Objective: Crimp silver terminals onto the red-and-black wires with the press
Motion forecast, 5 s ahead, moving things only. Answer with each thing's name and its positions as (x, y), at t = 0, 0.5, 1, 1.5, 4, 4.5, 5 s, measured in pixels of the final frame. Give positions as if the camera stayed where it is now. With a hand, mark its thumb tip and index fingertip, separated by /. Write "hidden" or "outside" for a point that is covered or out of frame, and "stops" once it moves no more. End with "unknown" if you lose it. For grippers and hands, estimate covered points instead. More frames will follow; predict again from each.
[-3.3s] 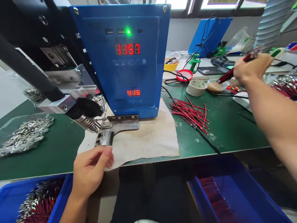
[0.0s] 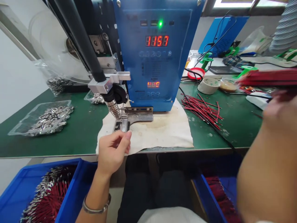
bundle of red-and-black wires: hidden (166, 126) (169, 123) (168, 129) (163, 132) stops
left hand: (129, 134)/(129, 148) (111, 139)/(117, 149) (160, 131)/(160, 126) (161, 130)/(160, 135) unknown

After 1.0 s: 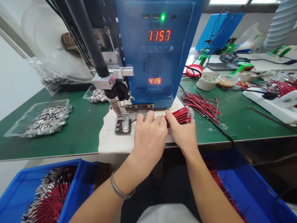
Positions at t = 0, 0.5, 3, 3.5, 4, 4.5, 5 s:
bundle of red-and-black wires: (171, 119) (170, 125) (165, 128) stops
left hand: (163, 127)/(162, 122) (163, 126)/(162, 131) unknown
right hand: (166, 112)/(170, 121) (180, 130)/(185, 119) (157, 120)/(155, 124) (152, 120)/(153, 125) (165, 121)/(163, 126) (165, 122)/(164, 127) (162, 120)/(161, 126)

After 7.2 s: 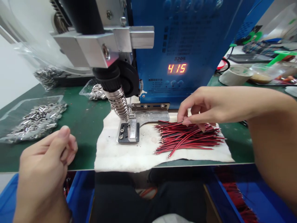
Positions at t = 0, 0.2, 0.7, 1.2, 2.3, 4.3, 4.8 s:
single red-and-black wire: hidden hidden hidden (190, 132) (166, 126) (155, 125) (154, 124)
left hand: (70, 131)/(69, 144) (73, 130)/(71, 145) (72, 130)/(71, 145) (72, 130)/(71, 147) (74, 130)/(74, 150) (55, 112)/(61, 111) unknown
right hand: (186, 129)/(183, 129) (191, 132)/(188, 136) (195, 144)/(191, 150) (190, 137)/(186, 138) (162, 132)/(161, 131) (140, 128)/(146, 132) (138, 130)/(146, 132)

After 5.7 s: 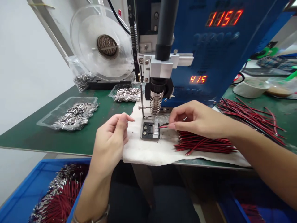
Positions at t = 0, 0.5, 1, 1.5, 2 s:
single red-and-black wire: (181, 125) (176, 123) (175, 122) stops
small silver terminal: (128, 118) (138, 112) (145, 115) (149, 120) (152, 121)
left hand: (128, 113)/(131, 123) (140, 110)/(142, 114) (147, 114)/(145, 117) (150, 119)/(147, 122) (152, 120)/(149, 123)
right hand: (166, 128)/(172, 131) (163, 126)/(166, 129) (160, 123)/(162, 127) stops

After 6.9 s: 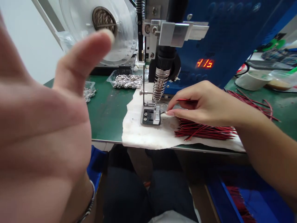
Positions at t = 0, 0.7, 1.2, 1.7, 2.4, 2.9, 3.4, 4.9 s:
right hand: (172, 113)/(170, 115) (164, 114)/(164, 115) (161, 113)/(161, 116) (158, 120)/(161, 114) (165, 108)/(167, 111) (166, 107)/(166, 111) (163, 106)/(165, 111) (162, 108)/(163, 113)

